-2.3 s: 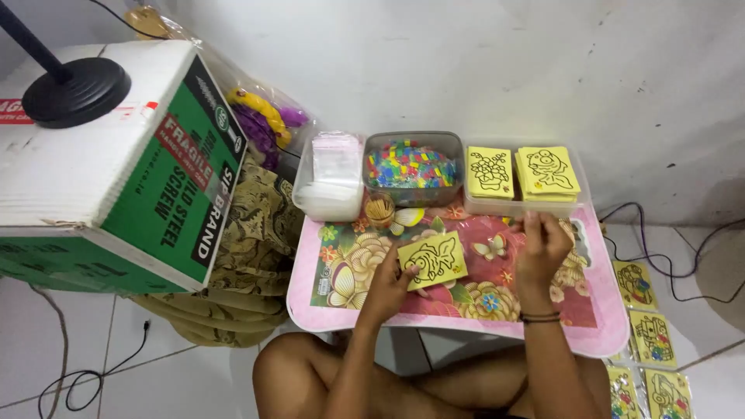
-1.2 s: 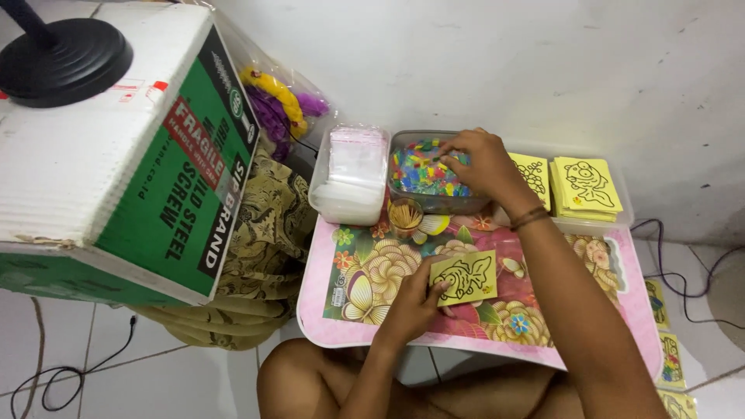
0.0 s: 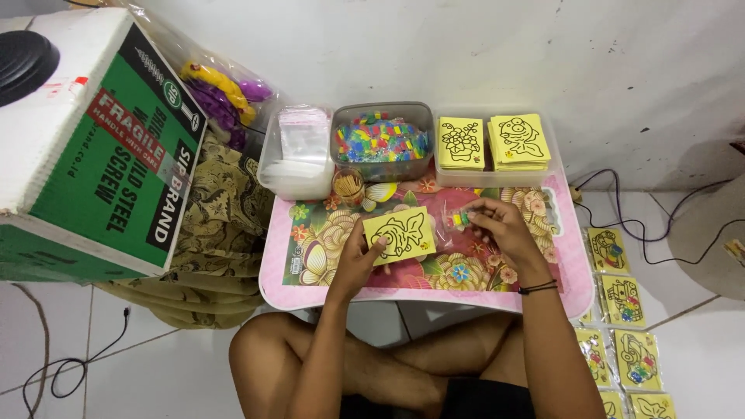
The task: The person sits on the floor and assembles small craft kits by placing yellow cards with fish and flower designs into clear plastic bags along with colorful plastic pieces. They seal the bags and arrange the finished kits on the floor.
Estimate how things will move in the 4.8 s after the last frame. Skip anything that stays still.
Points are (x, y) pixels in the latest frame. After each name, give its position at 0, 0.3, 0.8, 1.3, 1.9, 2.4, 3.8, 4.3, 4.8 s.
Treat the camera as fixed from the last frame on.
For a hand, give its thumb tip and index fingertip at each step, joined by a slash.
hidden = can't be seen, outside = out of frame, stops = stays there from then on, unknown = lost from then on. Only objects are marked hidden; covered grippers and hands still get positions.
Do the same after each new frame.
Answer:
small packet of colorful pieces: (461, 219) (459, 221) (434, 229) (415, 235) (408, 241) (406, 244) (406, 248) (405, 247) (399, 235)
left hand: (383, 239)/(381, 215) (379, 235)/(379, 215) (380, 235)/(378, 211) (383, 237)/(380, 212) (391, 243)/(383, 212) (393, 246)/(386, 214) stops
right hand: (471, 215)/(465, 208) (475, 216)/(471, 209) (447, 225)/(448, 214) (427, 231)/(428, 193) (425, 238)/(428, 231) (424, 247)/(421, 227) (424, 247)/(425, 232) (418, 245)/(426, 236) (418, 234)/(426, 232)

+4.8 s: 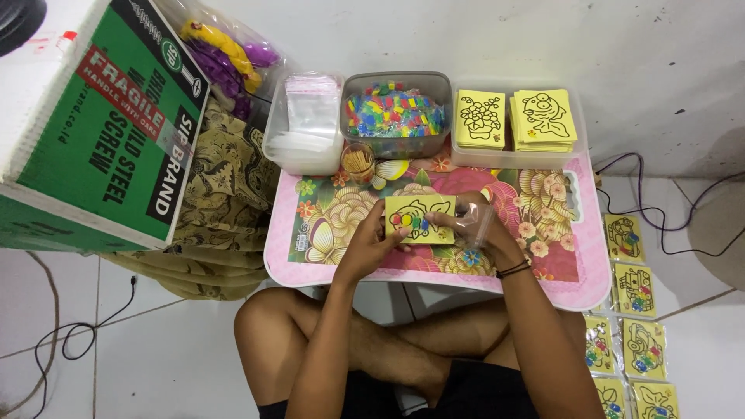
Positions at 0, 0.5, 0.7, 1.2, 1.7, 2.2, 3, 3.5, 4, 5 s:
small packet of colorful pieces: (410, 221) (412, 218) (414, 218) (416, 214) (414, 213) (413, 215) (400, 203) (387, 208) (400, 203) (400, 206)
left hand: (406, 233)/(403, 202) (395, 222)/(401, 209) (398, 226)/(404, 220) (403, 227)/(409, 219) (396, 224)/(404, 212) (397, 224)/(404, 216) (384, 213)/(390, 197) stops
right hand: (430, 221)/(438, 220) (434, 215)/(433, 207) (434, 228)/(433, 210) (436, 213)/(436, 209) (437, 211)/(437, 206) (430, 218)/(436, 214) (499, 145)/(505, 143) (382, 173)/(372, 169) (368, 165)/(366, 171) (366, 159)/(361, 158)

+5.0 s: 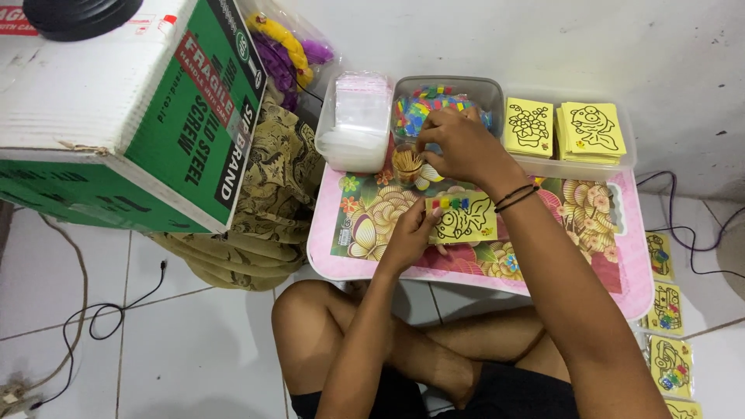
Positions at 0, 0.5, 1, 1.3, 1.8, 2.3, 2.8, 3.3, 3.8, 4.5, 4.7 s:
thin wooden stick: (417, 161) (450, 151) (559, 209) (531, 210) hidden hidden hidden hidden hidden hidden hidden
left hand: (436, 212)/(442, 196) (437, 213)/(443, 199) (440, 211)/(444, 195) (440, 210)/(445, 195) (438, 209)/(442, 195) (440, 206)/(447, 200) (437, 207)/(441, 193) (440, 206)/(447, 192) (451, 223)/(443, 199) stops
right hand: (426, 155)/(421, 154) (471, 148)/(469, 142) (569, 214)/(571, 208) (524, 224)/(524, 217) (500, 232)/(499, 223) (500, 213)/(503, 207) (496, 227)/(498, 217) (485, 235)/(489, 222) (508, 216)/(495, 220) (539, 201)/(485, 218) (514, 227)/(484, 216)

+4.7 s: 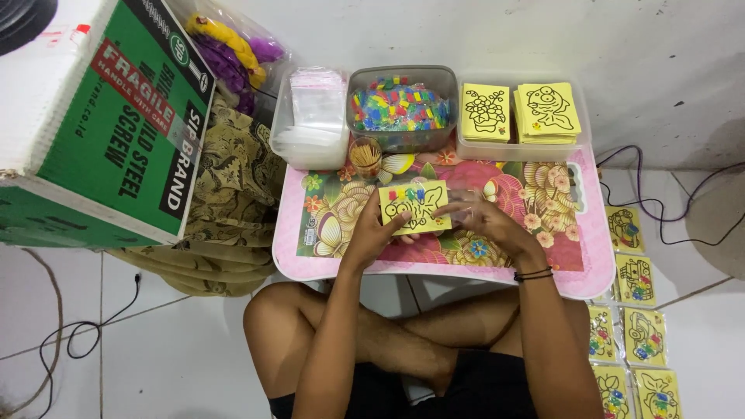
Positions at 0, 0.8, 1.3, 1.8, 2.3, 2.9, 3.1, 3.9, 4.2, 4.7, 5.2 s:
yellow fish card in a clear plastic bag: (416, 208) (418, 211) (416, 201) (440, 221) (437, 225) (435, 217) (433, 219) (433, 227) (432, 230) (439, 229) (439, 234)
small packet of colorful pieces: (407, 196) (407, 203) (405, 195) (440, 231) (443, 236) (440, 226) (438, 228) (439, 236) (438, 241) (446, 240) (447, 244)
left hand: (408, 214)/(400, 194) (411, 218)/(403, 197) (412, 211)/(402, 190) (411, 215)/(403, 187) (413, 220)/(406, 183) (412, 220)/(403, 178) (410, 219)/(401, 178) (405, 216)/(397, 177) (405, 216)/(397, 177) (405, 216)/(409, 196) (414, 223)/(410, 227)
right hand: (467, 216)/(442, 207) (451, 212)/(430, 201) (448, 215)/(469, 183) (469, 201)/(497, 161) (464, 207)/(472, 176) (453, 219)/(462, 177) (451, 223)/(461, 176) (458, 214)/(457, 181) (460, 207)/(457, 192) (464, 202)/(463, 218) (466, 202)/(466, 227)

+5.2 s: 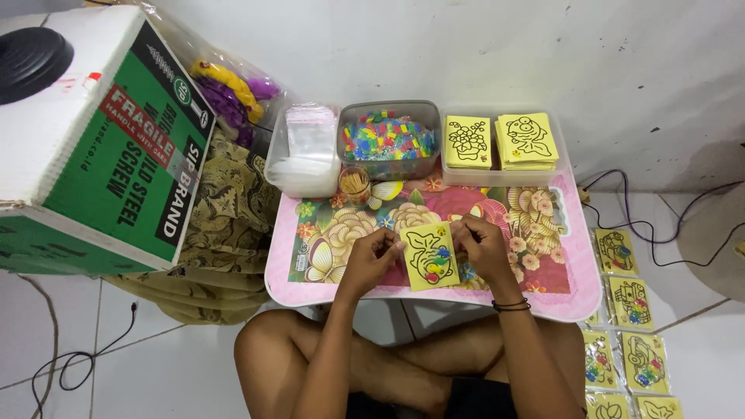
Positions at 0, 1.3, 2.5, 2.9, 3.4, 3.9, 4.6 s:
yellow fish card in a clear plastic bag: (430, 256) (491, 229) (608, 237) (602, 234) (600, 235) (601, 234) (616, 252)
small packet of colorful pieces: (438, 265) (498, 240) hidden hidden hidden hidden (623, 256)
left hand: (405, 245)/(401, 250) (398, 239)/(398, 246) (361, 251)/(363, 256) (353, 255)/(354, 261) (359, 253)/(361, 257) (362, 253)/(364, 259) (402, 242)/(404, 246)
right hand: (454, 224)/(455, 249) (515, 211)/(515, 220) (633, 228)/(630, 228) (593, 239)/(607, 219) (588, 245)/(600, 226) (592, 243)/(599, 223) (622, 243)/(642, 212)

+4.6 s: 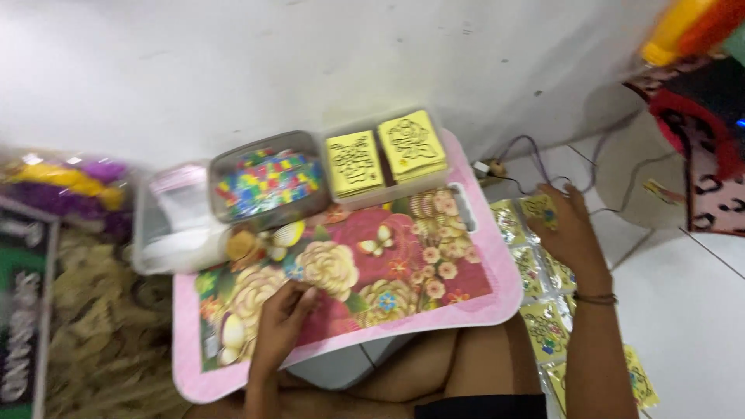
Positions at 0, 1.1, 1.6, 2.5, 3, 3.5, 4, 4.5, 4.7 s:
empty clear plastic bag: hidden (170, 216) (184, 213) (195, 231) (334, 254) (316, 284) (317, 291) (314, 302) (316, 303)
left hand: (312, 295)/(317, 296) (289, 295)/(291, 296) (289, 296)/(291, 298) (291, 293)/(295, 298) (282, 294)/(302, 271) (287, 282)/(294, 275) (307, 296)/(309, 293) (315, 299)/(313, 298) (316, 299)/(310, 295)
right hand: (531, 225)/(541, 189) (194, 244)/(188, 231) (209, 240)/(205, 232) (183, 218)/(164, 218) (366, 257)/(371, 223) (347, 303)/(340, 259) (333, 277)/(334, 233) (342, 269)/(333, 253) (335, 276)/(329, 267)

